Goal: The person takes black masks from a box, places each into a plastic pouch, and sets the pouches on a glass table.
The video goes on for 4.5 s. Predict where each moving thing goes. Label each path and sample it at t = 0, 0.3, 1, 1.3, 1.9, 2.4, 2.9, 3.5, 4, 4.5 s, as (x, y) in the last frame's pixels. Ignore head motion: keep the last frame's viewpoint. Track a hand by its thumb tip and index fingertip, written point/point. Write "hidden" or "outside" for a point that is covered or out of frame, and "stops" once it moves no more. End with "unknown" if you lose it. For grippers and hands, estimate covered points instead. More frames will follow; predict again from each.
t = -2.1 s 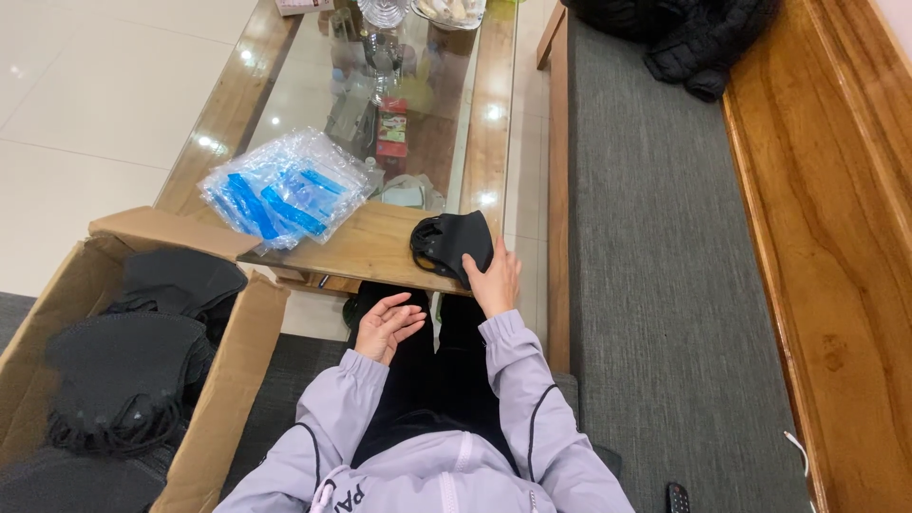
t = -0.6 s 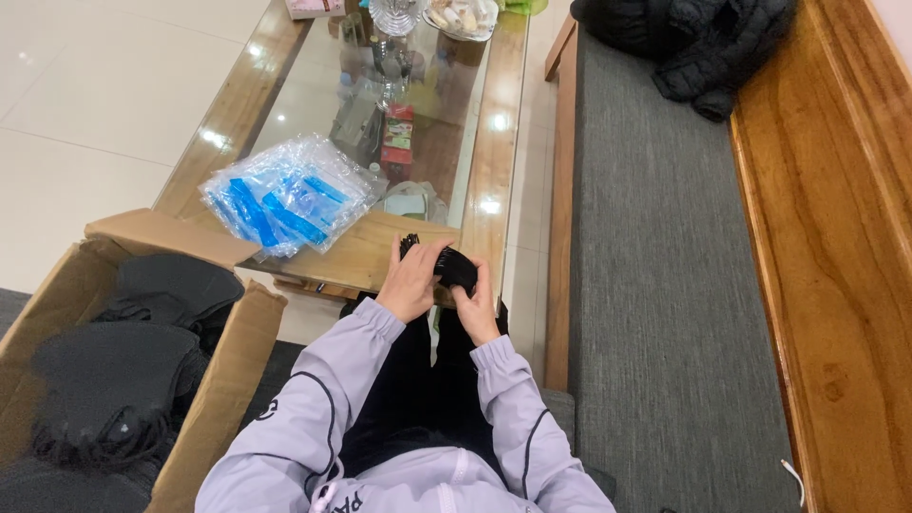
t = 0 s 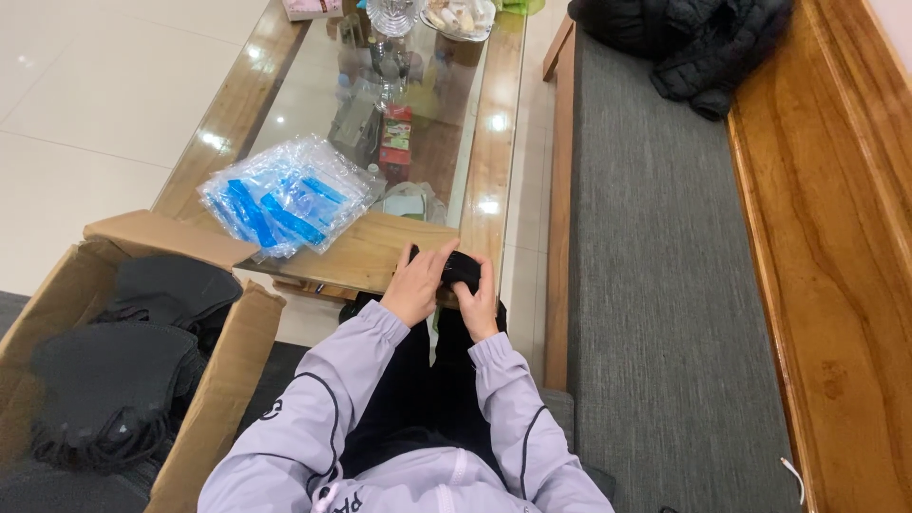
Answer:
stack of black masks: (449, 266) (448, 266) (450, 269) (436, 288) (420, 305) (442, 299) (451, 299) (480, 279) (450, 260) (442, 275)
clear plastic pouch with blue stripes: hidden hidden hidden hidden hidden hidden (299, 204) (382, 246) (376, 253) (388, 243)
clear plastic pouch with blue stripes: hidden hidden hidden hidden hidden hidden hidden (342, 221) (362, 215) (400, 204)
left hand: (433, 281)/(455, 239) (434, 281)/(454, 238) (444, 290)/(447, 237) (438, 289)/(389, 251) (407, 287)/(404, 279) (389, 264)/(385, 264) (347, 273)/(347, 231) (405, 271)/(400, 261) (407, 266)/(403, 267) (406, 282)/(405, 280)
right hand: (457, 285)/(466, 258) (456, 284)/(463, 262) (462, 286)/(467, 270) (445, 304)/(453, 286) (426, 318)/(434, 292) (446, 310)/(454, 292) (456, 307)/(464, 294) (481, 287)/(497, 277) (446, 268)/(465, 254) (438, 275)/(453, 259)

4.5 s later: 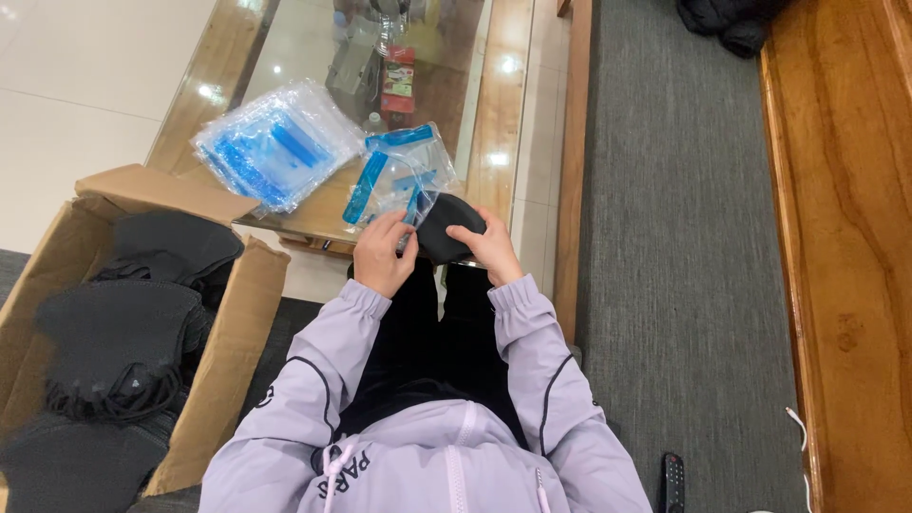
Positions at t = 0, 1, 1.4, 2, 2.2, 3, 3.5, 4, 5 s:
stack of black masks: (449, 227) (438, 222) (447, 220) (445, 232) (441, 230) (450, 230) (437, 229) (448, 248) (474, 230)
clear plastic pouch with blue stripes: (392, 194) (375, 204) (412, 202) (411, 211) (411, 213) (414, 218) (426, 225) (447, 247) (473, 229)
left hand: (412, 234)/(411, 232) (413, 239)/(407, 207) (426, 253)/(437, 233) (403, 228)/(403, 218) (427, 244)/(420, 226) (423, 273)/(424, 273) (404, 234)/(402, 214) (360, 238)/(415, 231) (415, 221)/(414, 193)
right hand: (445, 226)/(460, 210) (443, 227)/(452, 206) (452, 214)/(460, 209) (456, 242)/(471, 214) (450, 242)/(467, 209) (463, 235)/(489, 213) (461, 237)/(473, 216) (479, 246)/(486, 216) (481, 238)/(498, 218)

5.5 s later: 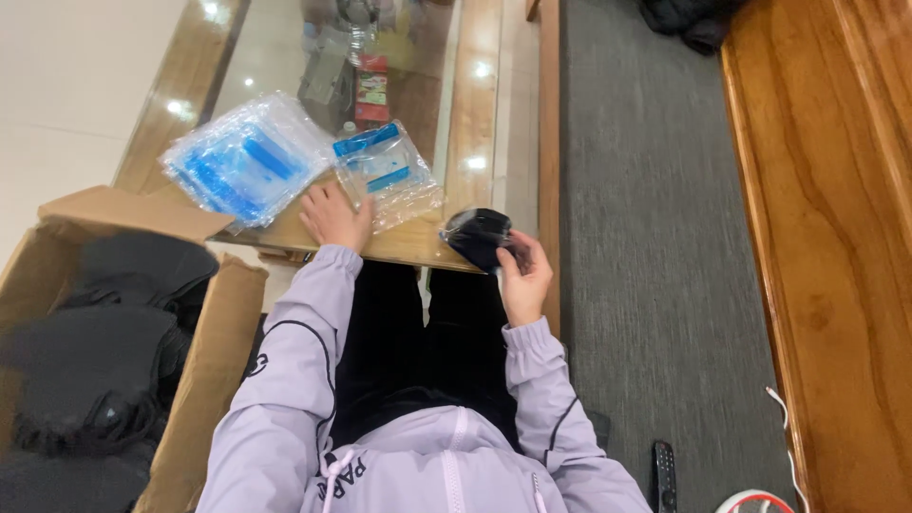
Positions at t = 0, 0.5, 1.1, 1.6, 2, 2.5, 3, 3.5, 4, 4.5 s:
stack of black masks: (479, 238) (624, 334) (644, 336) (640, 340) (608, 346) stops
clear plastic pouch with blue stripes: (477, 237) (634, 337) (646, 335) (639, 339) (606, 347) stops
clear plastic pouch with blue stripes: (386, 174) (386, 174) (286, 154) (234, 159) (261, 163) stops
left hand: (369, 204)/(339, 192) (353, 206)/(338, 183) (302, 196)/(259, 167) (317, 180)/(259, 183) (357, 230)/(342, 196) (31, 349)/outside (73, 343)/outside (30, 350)/outside outside (43, 480)/outside
right hand: (498, 247)/(512, 228) (624, 344)/(645, 351) (645, 344)/(664, 364) (659, 365)/(685, 364) (599, 302)/(608, 291) (434, 316)/(429, 299) (438, 316)/(432, 304) stops

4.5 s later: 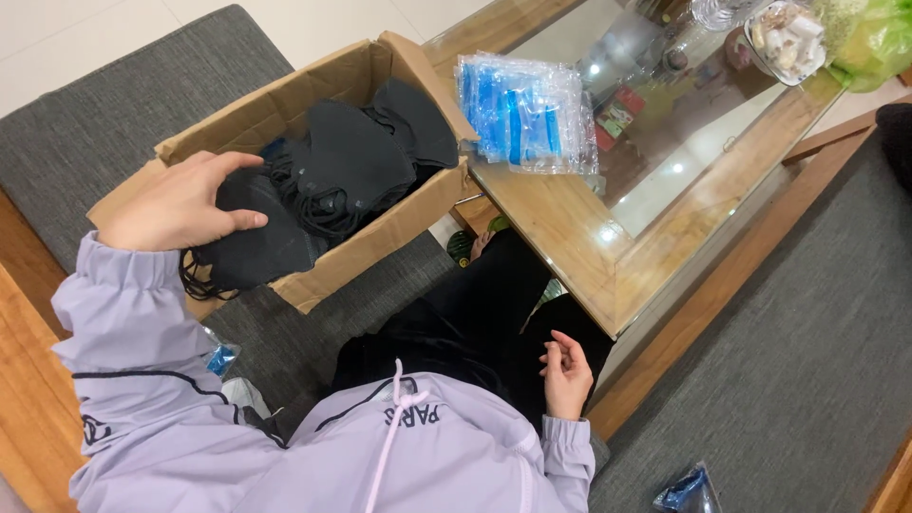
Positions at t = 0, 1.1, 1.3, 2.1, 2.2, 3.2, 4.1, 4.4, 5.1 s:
stack of black masks: (349, 160) (341, 168) (342, 171) (335, 160) (339, 158) (349, 156) (619, 271) (615, 264) (621, 251)
left hand: (263, 218)/(259, 162) (339, 166)/(344, 110) (336, 171)/(342, 114) (322, 156)/(338, 115) (328, 156)/(351, 105) (348, 150)/(324, 80) (614, 273)/(630, 254) (607, 270)/(641, 243) (583, 274)/(581, 251)
right hand: (554, 344)/(553, 333) (552, 345)/(552, 334) (552, 344)/(552, 334) (552, 343)/(552, 333) (553, 343)/(551, 333) (553, 343)/(552, 332) (613, 283)/(644, 263) (608, 278)/(640, 256) (617, 272)/(638, 268)

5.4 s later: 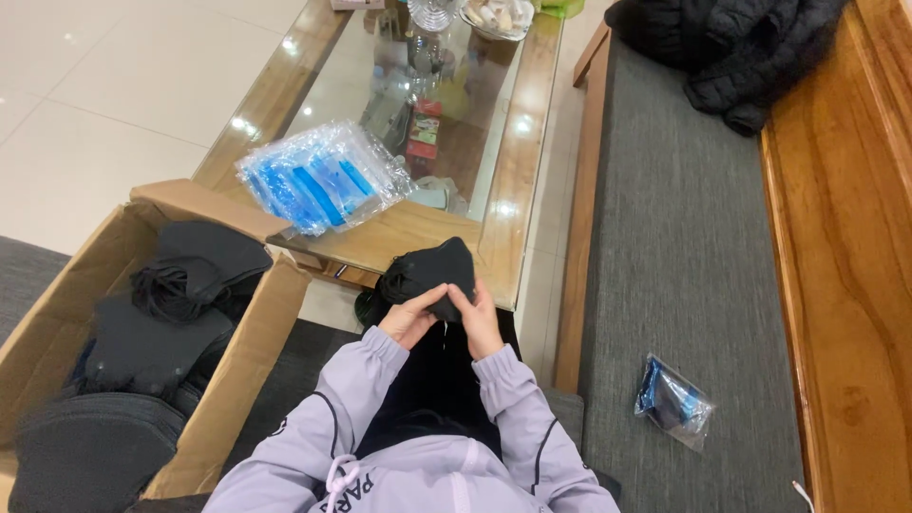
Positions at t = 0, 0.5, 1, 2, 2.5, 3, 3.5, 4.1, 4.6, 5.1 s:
stack of black masks: (430, 276) (413, 290) stops
single black mask: hidden hidden (430, 275) (484, 258) (485, 258) stops
single black mask: hidden hidden hidden hidden hidden hidden hidden (428, 280) (432, 272) (488, 258)
left hand: (450, 286)/(445, 275) (430, 303)/(417, 287) (429, 301)/(416, 281) (425, 300)/(414, 279) (428, 299)/(417, 277) (432, 306)/(421, 284) (433, 307)/(421, 285) (432, 305)/(422, 284) (438, 306)/(425, 282) (428, 305)/(423, 290)
right hand: (449, 282)/(456, 269) (442, 298)/(455, 268) (438, 302)/(435, 292) (486, 282)/(497, 257) (482, 284)/(494, 259) (439, 305)/(459, 269) (444, 302)/(454, 287) (444, 300)/(449, 280) (444, 299)/(445, 289) (497, 277)/(502, 277)

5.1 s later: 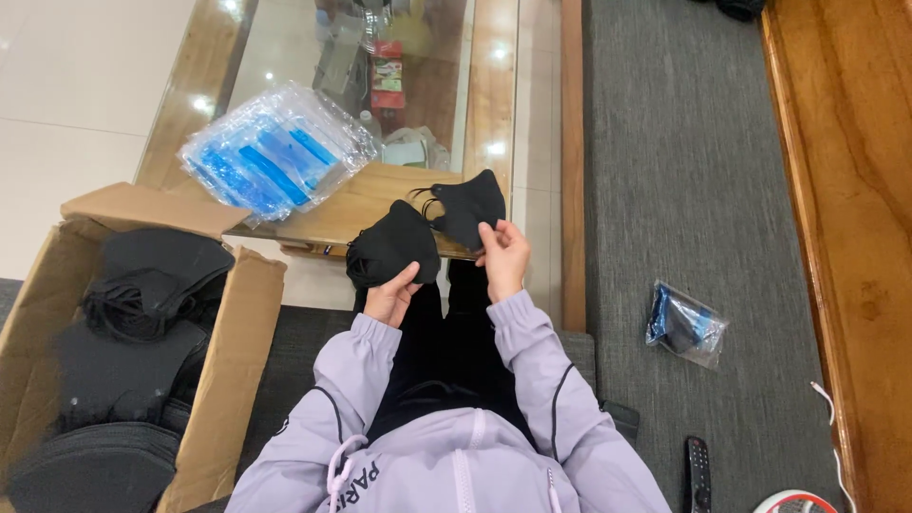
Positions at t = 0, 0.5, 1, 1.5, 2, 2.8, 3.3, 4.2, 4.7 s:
single black mask: hidden hidden hidden hidden (401, 247) (465, 205) stops
right hand: (483, 225)/(488, 225) (488, 226)/(511, 208) (477, 230)/(484, 215) (415, 231)/(421, 198) (408, 234)/(407, 228) (486, 228)/(487, 225) (489, 228)/(505, 216) (436, 240)/(450, 215) (424, 250)/(436, 212)

